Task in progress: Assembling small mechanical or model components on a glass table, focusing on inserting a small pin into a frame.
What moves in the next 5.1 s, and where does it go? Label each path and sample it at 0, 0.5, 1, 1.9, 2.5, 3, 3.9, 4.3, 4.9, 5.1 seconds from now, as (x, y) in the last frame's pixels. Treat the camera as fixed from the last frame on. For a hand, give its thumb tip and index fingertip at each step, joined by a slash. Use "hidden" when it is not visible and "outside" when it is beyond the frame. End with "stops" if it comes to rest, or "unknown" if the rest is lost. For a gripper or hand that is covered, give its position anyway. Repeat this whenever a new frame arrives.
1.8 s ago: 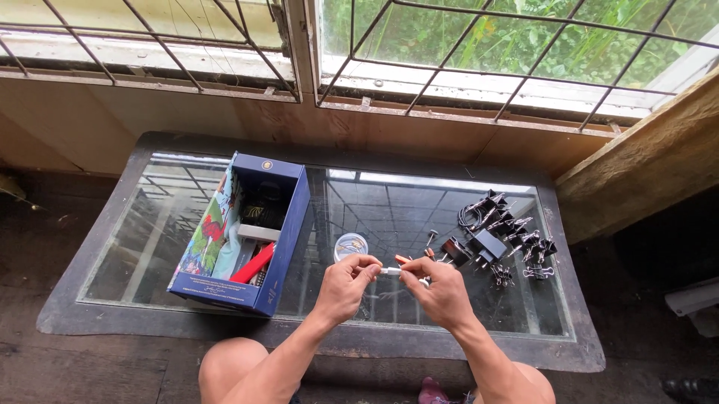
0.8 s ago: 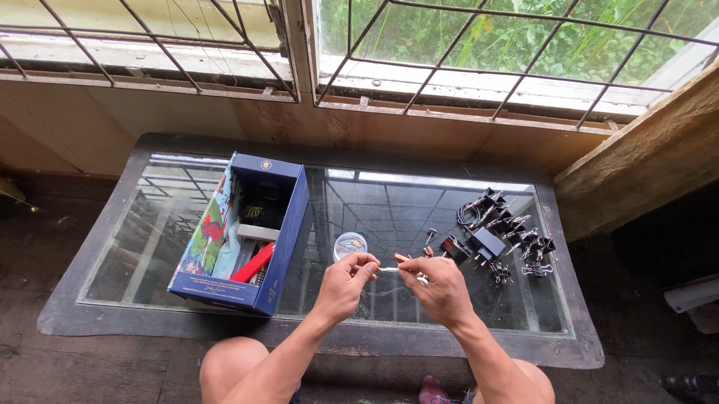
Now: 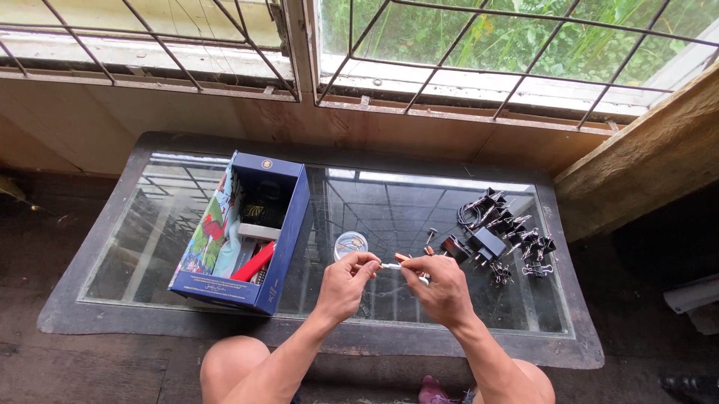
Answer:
tiny metal pin: (381, 266) (380, 262) (381, 263) (380, 261) (376, 265) (370, 255) (374, 262) (379, 267) stops
left hand: (377, 262)/(381, 262) (376, 264)/(376, 259) (377, 265)/(378, 259) (378, 266)/(382, 260) (372, 259)/(377, 272) (367, 258)/(370, 250) (376, 266)/(371, 261) (381, 268)/(378, 265) stops
right hand: (401, 267)/(398, 263) (404, 267)/(402, 263) (405, 267)/(402, 262) (402, 270)/(398, 262) (403, 268)/(397, 261) (410, 264)/(411, 256) (414, 262)/(414, 253) (408, 270)/(407, 261) (403, 273)/(399, 267) (402, 273)/(397, 267)

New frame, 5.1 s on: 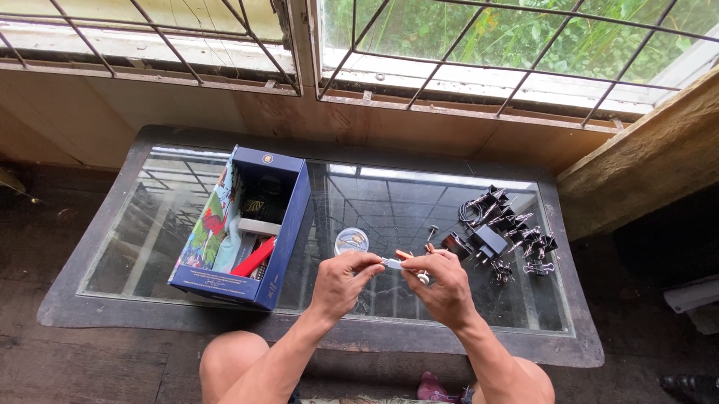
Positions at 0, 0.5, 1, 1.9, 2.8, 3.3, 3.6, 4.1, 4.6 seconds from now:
small white and silver connector piece: (393, 264) (397, 269) (394, 272) (411, 258) (395, 266) (395, 262) (402, 259) (418, 249) (452, 247)
tiny metal pin: (382, 263) (384, 267) (385, 267) (385, 264) (385, 265) (378, 260) (350, 248) hidden hidden
left hand: (382, 265)/(383, 261) (381, 267)/(382, 266) (380, 268)/(382, 267) (381, 270)/(382, 264) (381, 271)/(381, 271) (373, 264)/(375, 264) (344, 253)/(346, 249) (343, 237)/(344, 237) (414, 269)/(416, 270)
right hand: (403, 270)/(398, 264) (404, 266)/(401, 260) (401, 277)/(396, 267) (408, 259)/(411, 255) (402, 267)/(398, 261) (400, 265)/(397, 260) (406, 264)/(404, 260) (422, 256)/(422, 249) (460, 250)/(460, 249)

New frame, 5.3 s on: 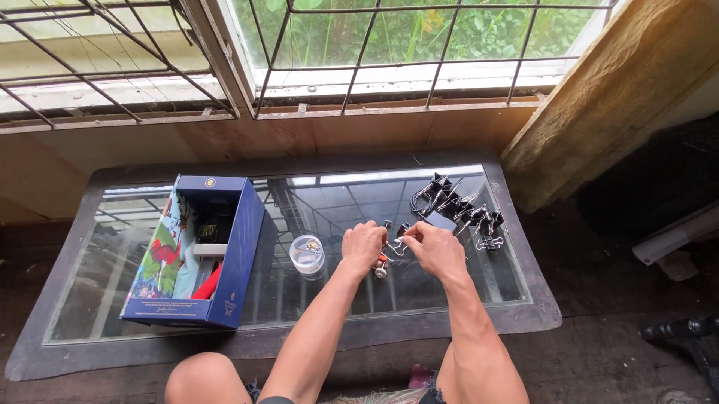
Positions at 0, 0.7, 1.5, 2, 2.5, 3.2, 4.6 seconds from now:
small white and silver connector piece: (400, 239) (392, 237) (356, 259) (339, 264) (338, 267) (338, 269) (337, 263)
left hand: (382, 240)/(384, 245) (365, 238)/(371, 237) (323, 263)/(325, 254) (326, 269)/(322, 257) (323, 266)/(317, 259) stops
right hand: (406, 240)/(407, 238) (402, 239)/(399, 235) (354, 263)/(352, 253) (337, 269)/(337, 264) (337, 272)/(337, 271) (339, 273)/(338, 274) (341, 268)/(340, 264)

